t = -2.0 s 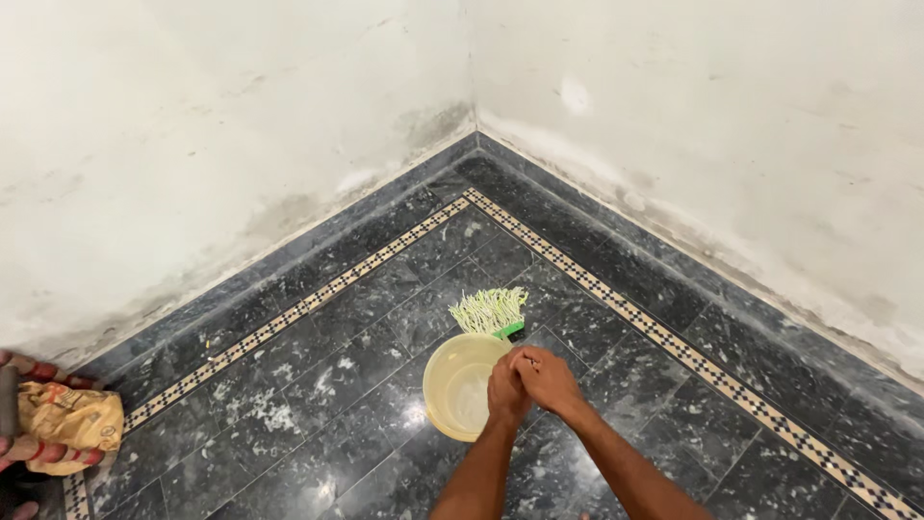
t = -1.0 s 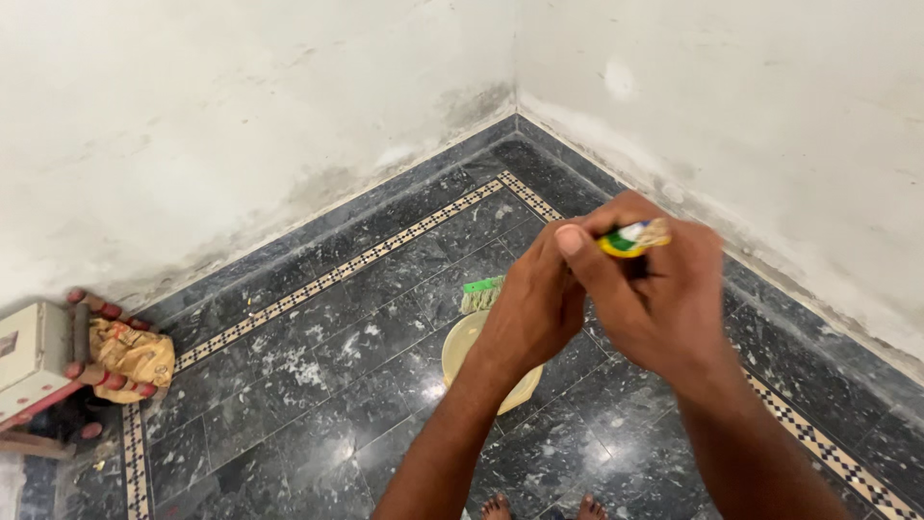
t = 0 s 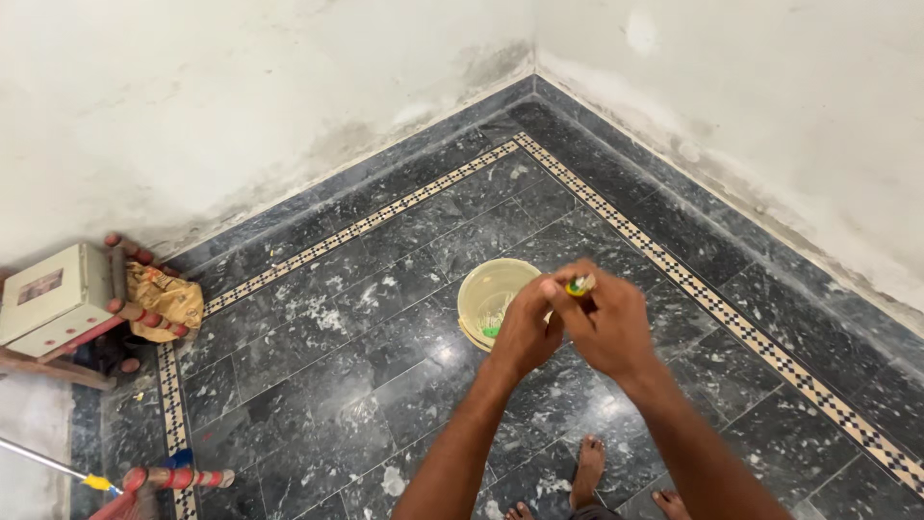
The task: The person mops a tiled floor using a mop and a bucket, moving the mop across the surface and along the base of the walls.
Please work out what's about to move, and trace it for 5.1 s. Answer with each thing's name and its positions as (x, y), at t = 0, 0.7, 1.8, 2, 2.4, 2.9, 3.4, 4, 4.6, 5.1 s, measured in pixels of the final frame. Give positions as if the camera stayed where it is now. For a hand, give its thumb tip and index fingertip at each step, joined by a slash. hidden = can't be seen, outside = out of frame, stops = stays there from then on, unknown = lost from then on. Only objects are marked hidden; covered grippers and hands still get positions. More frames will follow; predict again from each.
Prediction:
string mop with green head and striped handle: (492, 331) (516, 326) (513, 328) (509, 328) (506, 326) (508, 322) (507, 317) (502, 283) (494, 258) (490, 242)
left hand: (560, 306)/(573, 272) (561, 360)/(557, 339) (588, 388)/(589, 374) (572, 379)/(582, 374) (590, 376)/(592, 362) (617, 381)/(617, 376) (632, 383)/(638, 375) (669, 365)/(681, 359) (656, 350)/(663, 347) (633, 322)/(632, 309)
right hand: (550, 283)/(550, 285) (541, 355)/(544, 343) (565, 380)/(573, 377) (552, 378)/(567, 376) (571, 366)/(581, 365) (638, 385)/(651, 404) (678, 407)/(678, 416) (781, 492)/(760, 454) (745, 472)/(744, 441) (676, 365)/(682, 368)

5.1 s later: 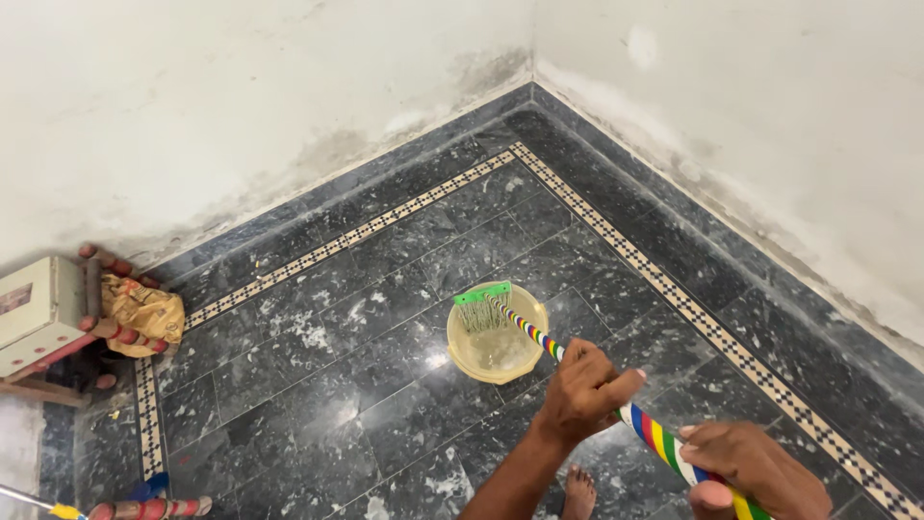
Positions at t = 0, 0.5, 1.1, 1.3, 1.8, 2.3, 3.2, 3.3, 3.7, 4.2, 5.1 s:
string mop with green head and striped handle: (487, 296) (509, 268) (513, 266) (499, 261) (499, 210) (527, 155) (562, 56) (560, 56) (549, 70) (535, 83) (531, 29)
left hand: (637, 386)/(639, 376) (613, 335)/(623, 322) (581, 294)/(567, 293) (586, 271)/(583, 276) (611, 194)/(597, 199) (646, 126)/(626, 133) (593, 99)/(576, 104) (568, 106)/(575, 112) (581, 107)/(571, 116) (558, 136)/(572, 133) (578, 65)/(586, 73)
right hand: (691, 467)/(694, 458) (656, 362)/(662, 359) (674, 375)/(685, 375) (724, 373)/(723, 367) (804, 283)/(788, 266) (810, 153)/(807, 142) (635, 45)/(637, 40) (625, 41)/(626, 34) (585, 65)/(586, 53) (572, 105)/(574, 97) (577, 43)/(576, 48)

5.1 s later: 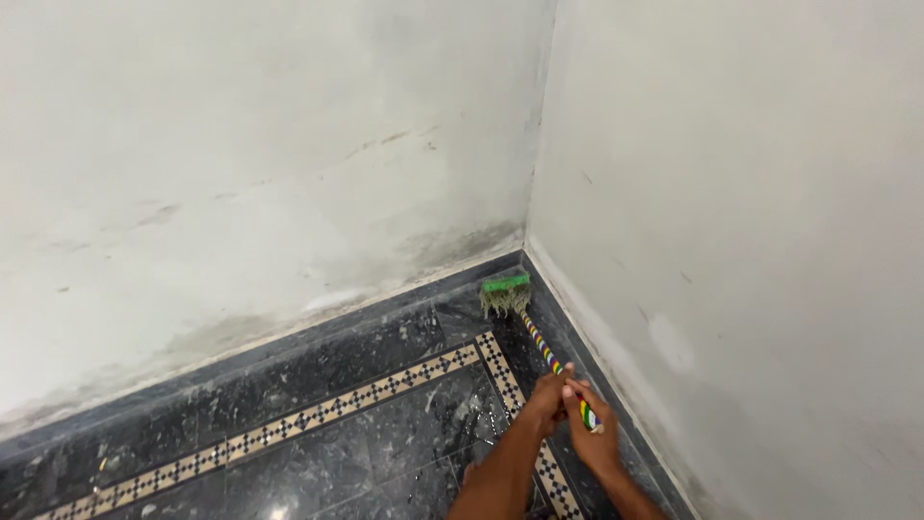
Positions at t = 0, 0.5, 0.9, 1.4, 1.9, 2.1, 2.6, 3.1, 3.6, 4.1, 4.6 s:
string mop with green head and striped handle: (510, 287) (502, 282) (503, 275) (521, 346) (500, 324) (499, 339) (356, 341) (234, 348) (259, 353) (344, 316) (461, 291)
left hand: (571, 366)/(581, 381) (573, 325)/(567, 312) (564, 330)/(559, 315) (630, 357)/(617, 344) (558, 293)/(557, 293) (507, 301)/(502, 296) (369, 285)/(369, 273) (304, 322)/(307, 324) (364, 322)/(364, 319) (448, 289)/(446, 285) (568, 292)/(569, 287)
right hand: (567, 392)/(567, 381) (553, 307)/(563, 308) (552, 302)/(553, 299) (620, 333)/(620, 335) (546, 284)/(554, 286) (489, 281)/(495, 289) (337, 264)/(346, 272) (294, 321)/(292, 320) (356, 314)/(358, 313) (442, 278)/(444, 279) (567, 277)/(567, 281)

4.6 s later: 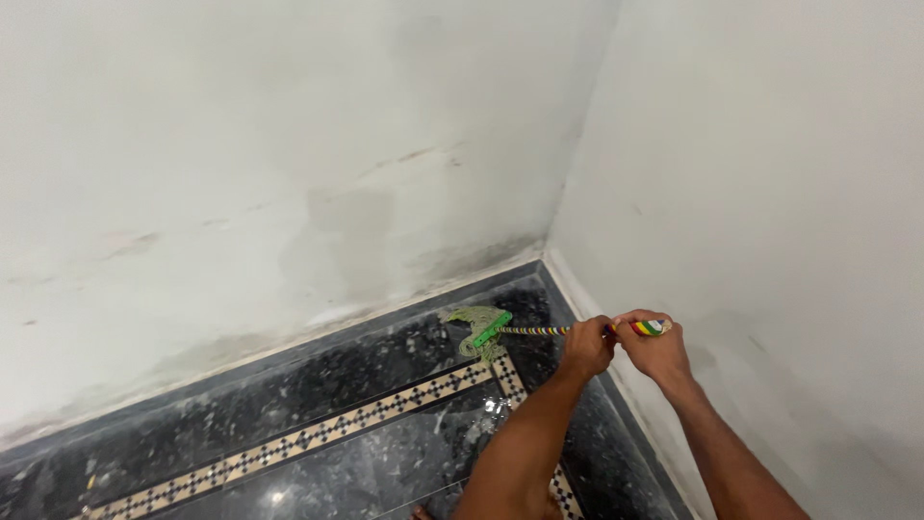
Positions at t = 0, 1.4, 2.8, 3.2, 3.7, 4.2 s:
string mop with green head and striped handle: (494, 329) (338, 378) (251, 439) (361, 392) (490, 356) (526, 365)
left hand: (614, 334)/(613, 328) (366, 377)/(370, 380) (358, 406)/(346, 399) (448, 376)/(440, 368) (566, 367)/(554, 360) (586, 396)/(574, 383)
right hand: (619, 323)/(617, 326) (331, 396)/(327, 379) (314, 422)/(301, 405) (417, 384)/(405, 367) (549, 371)/(542, 350) (571, 387)/(570, 369)

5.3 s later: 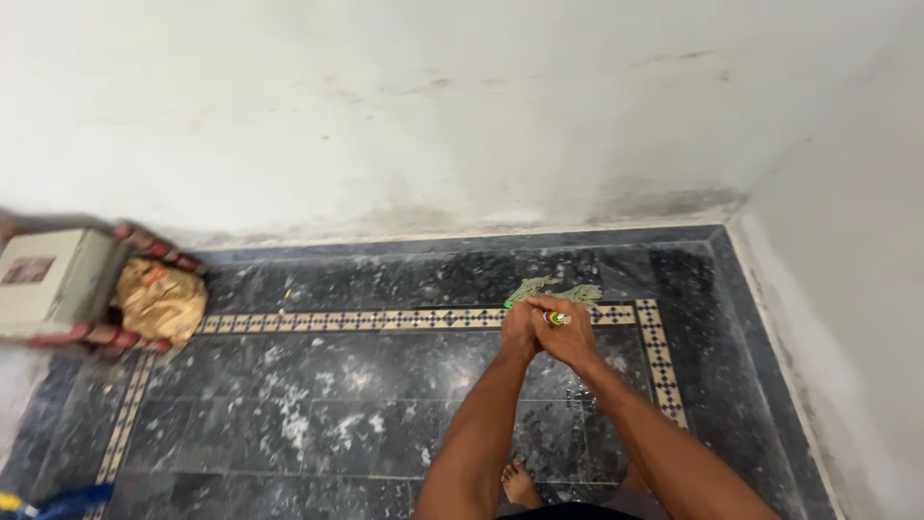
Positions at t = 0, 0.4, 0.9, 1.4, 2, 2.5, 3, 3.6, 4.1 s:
string mop with green head and striped handle: (517, 300) (443, 323) (414, 349) (490, 346) (644, 340) (753, 361) (767, 399) (622, 395) (486, 395)
left hand: (554, 321)/(543, 315) (491, 330)/(478, 328) (481, 344)/(469, 341) (570, 343)/(557, 333) (731, 363)/(714, 353) (831, 422)/(816, 410) (801, 448)/(787, 438) (646, 435)/(637, 418) (521, 417)/(511, 406)
right hand: (536, 311)/(528, 296) (465, 330)/(454, 318) (458, 352)/(440, 341) (556, 350)/(535, 332) (731, 364)/(717, 341) (853, 414)/(846, 393) (811, 442)/(820, 426) (632, 426)/(638, 409) (494, 422)/(496, 399)

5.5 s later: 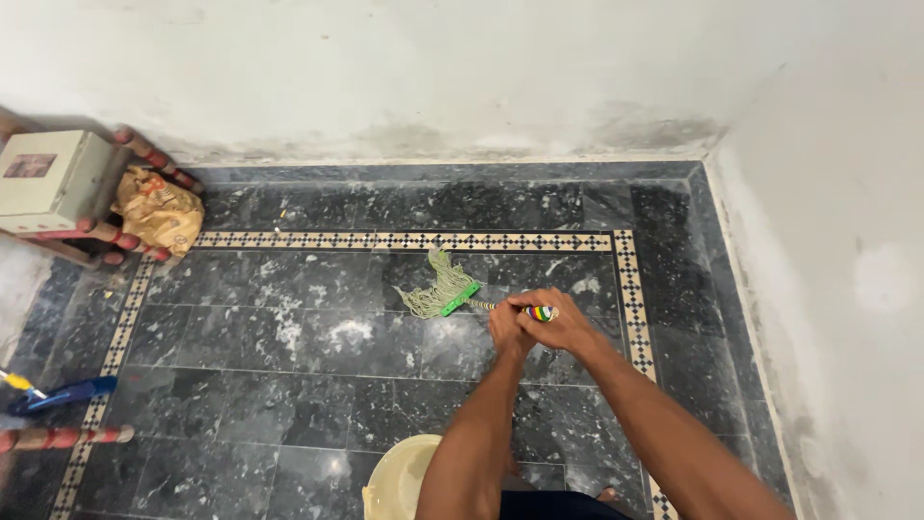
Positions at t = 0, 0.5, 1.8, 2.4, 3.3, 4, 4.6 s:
string mop with green head and striped handle: (461, 299) (522, 302) (756, 343) (741, 361) (551, 357) (415, 376) (417, 385)
left hand: (539, 311)/(528, 307) (604, 323)/(591, 312) (802, 424)/(802, 404) (718, 399)/(716, 390) (537, 382)/(534, 376) (445, 400)/(440, 396) (483, 401)/(477, 397)
right hand: (523, 319)/(511, 300) (589, 323)/(585, 316) (837, 415)/(833, 405) (747, 399)/(752, 392) (523, 396)/(531, 383) (422, 426)/(424, 407) (467, 440)/(465, 420)

